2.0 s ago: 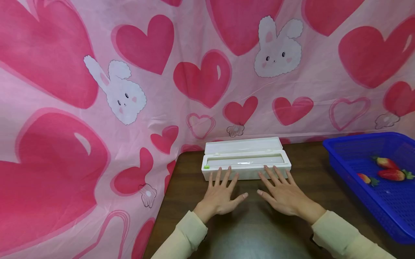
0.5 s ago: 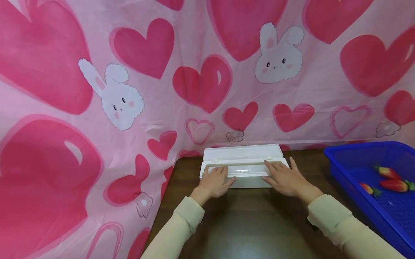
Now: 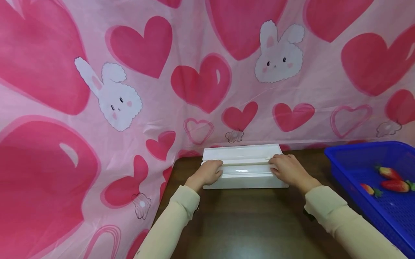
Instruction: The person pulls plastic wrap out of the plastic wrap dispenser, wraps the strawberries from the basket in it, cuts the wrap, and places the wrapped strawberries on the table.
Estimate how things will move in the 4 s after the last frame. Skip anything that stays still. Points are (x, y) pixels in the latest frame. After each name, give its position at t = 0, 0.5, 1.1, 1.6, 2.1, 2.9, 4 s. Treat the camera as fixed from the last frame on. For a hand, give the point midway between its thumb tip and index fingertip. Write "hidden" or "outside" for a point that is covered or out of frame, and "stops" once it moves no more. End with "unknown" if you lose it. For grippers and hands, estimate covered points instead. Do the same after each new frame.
clear plastic wrap sheet: (245, 168) (246, 167) (244, 166) (244, 166) (244, 167) (246, 175) (249, 187)
left hand: (223, 171) (221, 170) (212, 169) (213, 167) (213, 167) (208, 183) (205, 204)
right hand: (272, 169) (275, 167) (278, 168) (277, 164) (277, 163) (290, 177) (302, 202)

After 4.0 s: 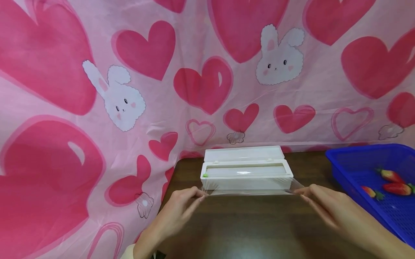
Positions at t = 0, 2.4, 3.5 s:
clear plastic wrap sheet: (249, 186) (252, 221) (250, 214)
left hand: (206, 202) outside (232, 214)
right hand: (301, 202) outside (266, 212)

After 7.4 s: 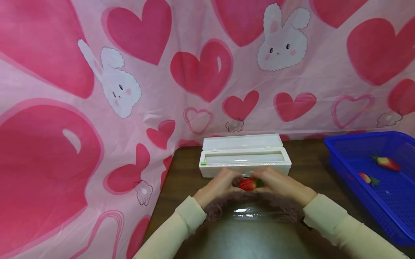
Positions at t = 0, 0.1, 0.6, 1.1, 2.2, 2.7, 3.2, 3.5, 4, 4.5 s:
clear plastic wrap sheet: (249, 206) (249, 206) (249, 206) (249, 206) (249, 196) (248, 184) stops
left hand: (245, 189) (246, 191) (245, 194) (235, 196) (212, 212) (213, 190) (212, 178) (212, 178) (213, 181) (211, 183)
right hand: (252, 190) (252, 191) (251, 193) (263, 188) (295, 213) (292, 190) (288, 181) (286, 180) (285, 182) (286, 184)

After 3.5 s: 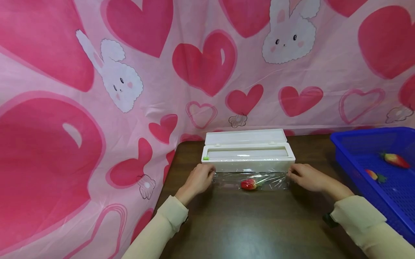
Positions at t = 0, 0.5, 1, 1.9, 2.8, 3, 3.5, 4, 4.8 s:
left hand: (215, 174) (215, 177) (214, 179) (220, 180) (227, 182) (243, 180) (227, 182) (220, 186) unknown

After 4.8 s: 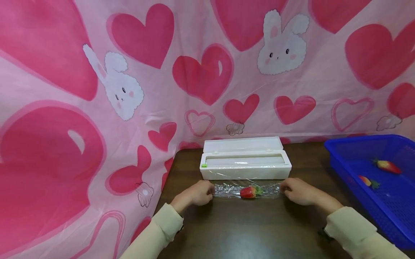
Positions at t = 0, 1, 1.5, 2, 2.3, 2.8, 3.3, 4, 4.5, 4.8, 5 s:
clear plastic wrap sheet: (248, 190) (247, 190) (245, 190) (232, 191) (231, 192) (232, 191) stops
green slide cutter: (204, 166) (204, 166) (204, 166) (204, 166) (202, 165) (203, 165) (205, 166) (209, 166) (211, 165) stops
right hand: (282, 194) (288, 198) (273, 184) (213, 166) (206, 171) (208, 171) (210, 171) (214, 172) (217, 172) stops

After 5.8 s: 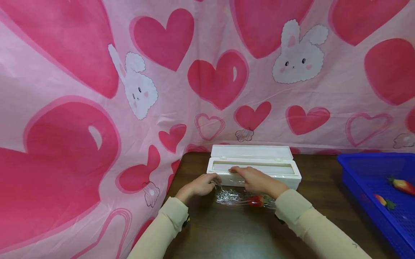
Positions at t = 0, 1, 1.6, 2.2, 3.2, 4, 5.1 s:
clear plastic wrap sheet: (244, 198) (249, 198) (250, 199) (251, 199) (253, 199) stops
green slide cutter: (231, 170) (240, 171) (243, 172) (247, 172) (252, 172) (265, 173) (274, 173)
right hand: (238, 177) (247, 178) (250, 180) (254, 180) (260, 181) (273, 181) (284, 181)

